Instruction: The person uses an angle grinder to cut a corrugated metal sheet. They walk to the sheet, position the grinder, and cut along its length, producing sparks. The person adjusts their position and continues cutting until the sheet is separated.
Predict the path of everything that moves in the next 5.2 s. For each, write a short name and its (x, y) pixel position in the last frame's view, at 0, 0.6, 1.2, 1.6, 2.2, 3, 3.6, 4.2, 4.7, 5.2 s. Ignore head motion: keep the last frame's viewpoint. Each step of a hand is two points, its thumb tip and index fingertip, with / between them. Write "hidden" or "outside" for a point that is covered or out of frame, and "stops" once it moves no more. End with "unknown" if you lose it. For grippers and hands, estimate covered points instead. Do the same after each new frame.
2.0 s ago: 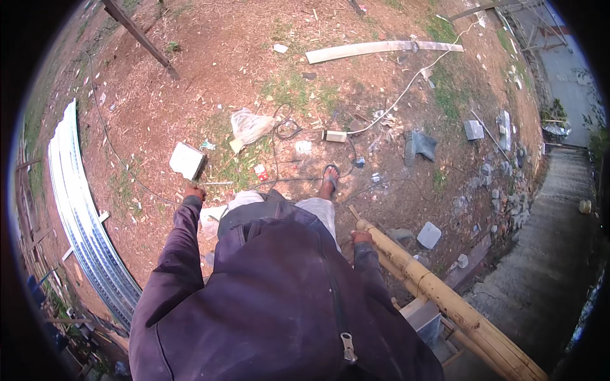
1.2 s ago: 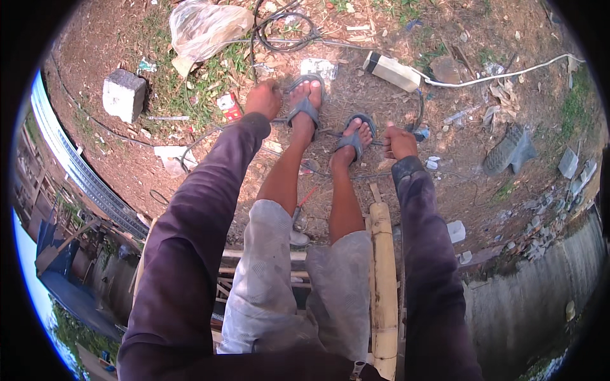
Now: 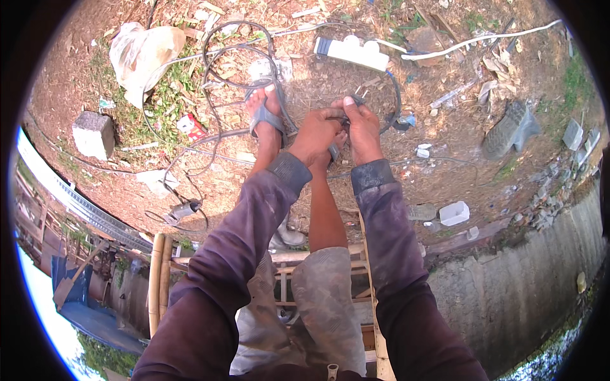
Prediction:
white power strip: (353, 53) (356, 67) (391, 109) (413, 129) (405, 128) (399, 123) (399, 112) (397, 108) (390, 99) (362, 56)
black power cord with plug: (351, 105) (377, 182) (390, 125) (396, 155) (372, 157) (406, 156) (380, 132) (383, 126) (373, 119) (343, 43)
left hand: (342, 115)/(342, 114) (339, 75)/(328, 59) (373, 140)/(365, 109) (389, 130)/(393, 129) (385, 146)/(384, 135) (385, 147)/(382, 119) (378, 147)/(376, 116) (378, 140)/(374, 112) (361, 103)/(358, 105) (323, 118)/(315, 106)
right hand: (351, 97)/(338, 102) (377, 180)/(367, 189) (379, 135)/(380, 128) (387, 160)/(392, 155) (381, 166)/(383, 164) (416, 177)/(420, 170) (400, 153)/(398, 145) (393, 140)/(392, 132) (381, 135)/(380, 129) (348, 98)/(349, 78)

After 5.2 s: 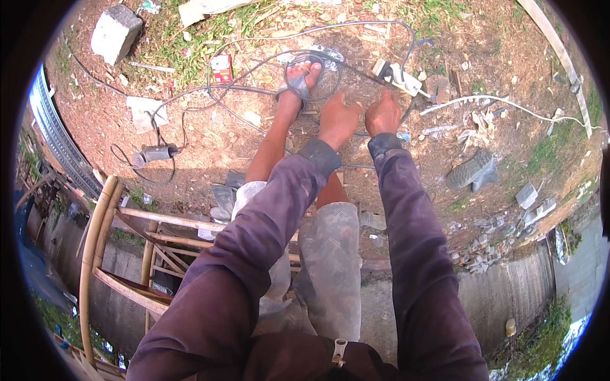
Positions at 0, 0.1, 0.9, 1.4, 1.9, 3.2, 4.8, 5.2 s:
grey angle grinder: (154, 154) (154, 154) (154, 154) (150, 153) (93, 207) hidden hidden hidden
black power cord with plug: (385, 74) (385, 74) (385, 74) (385, 74) hidden hidden (70, 82) (70, 93)
left hand: (360, 107)/(353, 97) (311, 114)/(306, 100) (207, 189)/(207, 187) (167, 140)/(173, 144) (101, 219)/(106, 200) unknown
right hand: (376, 102)/(382, 89) (359, 102)/(363, 85) (356, 152)/(362, 146) (261, 201)/(266, 199) (87, 184)/(101, 159) unknown

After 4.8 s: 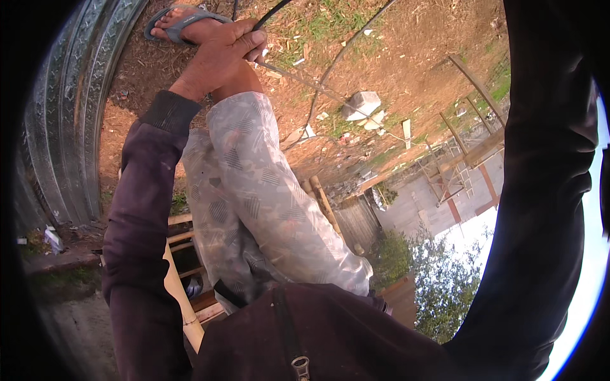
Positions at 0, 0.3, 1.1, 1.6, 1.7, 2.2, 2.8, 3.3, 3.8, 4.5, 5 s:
grey angle grinder: hidden (365, 8) (388, 174) (399, 177) (398, 170) (378, 150) (316, 71) (259, 12) (302, 51) hidden hidden
black power cord with plug: (267, 19) (281, 57) (214, 153) (365, 121) (365, 121) (365, 121) (365, 121) (365, 121) (365, 121) (365, 121) hidden
left hand: (268, 31)/(264, 44) (279, 82)/(273, 88) (261, 182)/(267, 174) (354, 200)/(354, 177) (359, 187)/(359, 169) (345, 175)/(351, 159) (296, 95)/(285, 81) (262, 34)/(243, 32) (277, 92)/(278, 74) (365, 125)/(366, 117) (402, 171)/(402, 168)

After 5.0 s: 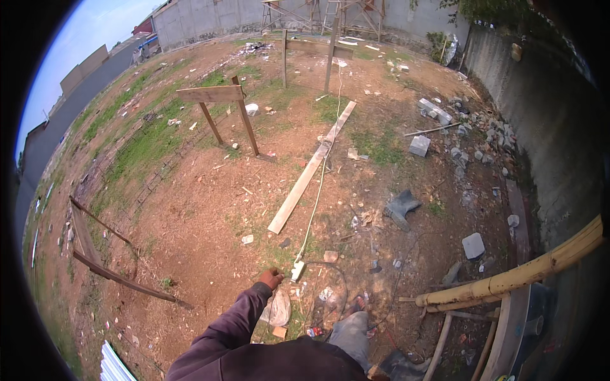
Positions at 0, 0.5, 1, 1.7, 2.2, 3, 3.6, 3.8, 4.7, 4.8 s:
long white extension cable: (323, 171) (323, 171) (323, 171) (323, 171) (323, 171) (323, 171) (338, 97) (341, 96) (341, 52) (339, 55)
left hand: (283, 276)/(282, 275) (317, 251)/(316, 257) (329, 154)/(328, 156) (342, 125)/(342, 126) (352, 80)/(352, 80) (357, 84)/(356, 85) (341, 80)/(339, 81) (343, 80)/(341, 80) (362, 61)/(362, 62) (365, 64)/(365, 66)
right hand: (375, 366)/(375, 367) (444, 241)/(442, 242) (430, 84)/(416, 87) (415, 46)/(404, 43) (403, 41)/(402, 41) (384, 43)/(383, 45) (384, 65)/(385, 67) (378, 64)/(379, 66) (344, 35)/(343, 36) (346, 30)/(347, 31)

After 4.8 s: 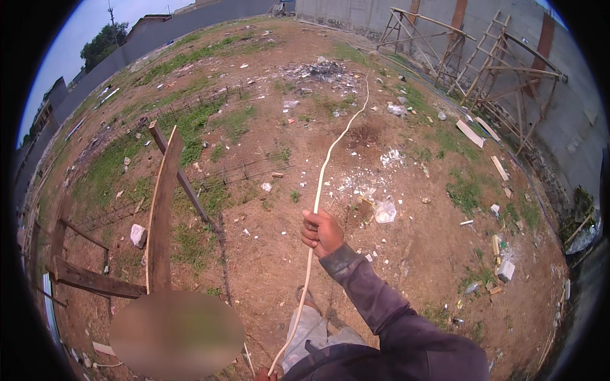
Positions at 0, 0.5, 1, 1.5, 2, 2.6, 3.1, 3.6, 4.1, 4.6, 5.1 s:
long white extension cable: (313, 233) (178, 363) outside outside hidden hidden hidden (127, 306) stops
left hand: (271, 359)/(269, 361) outside outside unknown

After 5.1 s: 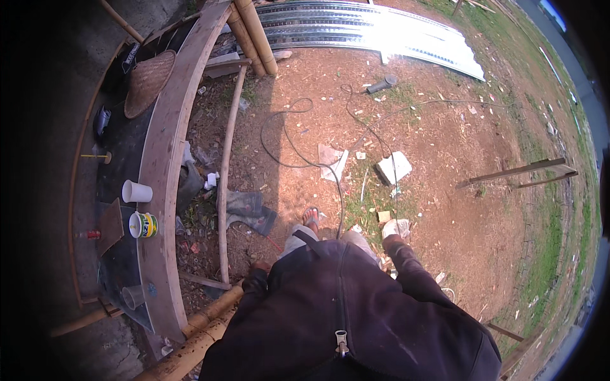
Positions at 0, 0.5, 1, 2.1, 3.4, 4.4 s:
grey angle grinder: (381, 85) (381, 85) (381, 85) outside (392, 37) (388, 49)
black power cord with plug: (386, 148) (386, 148) (386, 148) (453, 55) (379, 101) (397, 113)
left hand: (263, 260)/(266, 261) (262, 130)/(263, 133) (284, 96)/(284, 99) (382, 25)/(381, 29) (392, 49)/(387, 43) (395, 61)/(392, 61)
right hand: (382, 239)/(384, 240) (384, 171)/(386, 175) (373, 93)/(379, 103) (400, 4)/(405, 6) (396, 40)/(396, 43) (386, 51)/(392, 51)

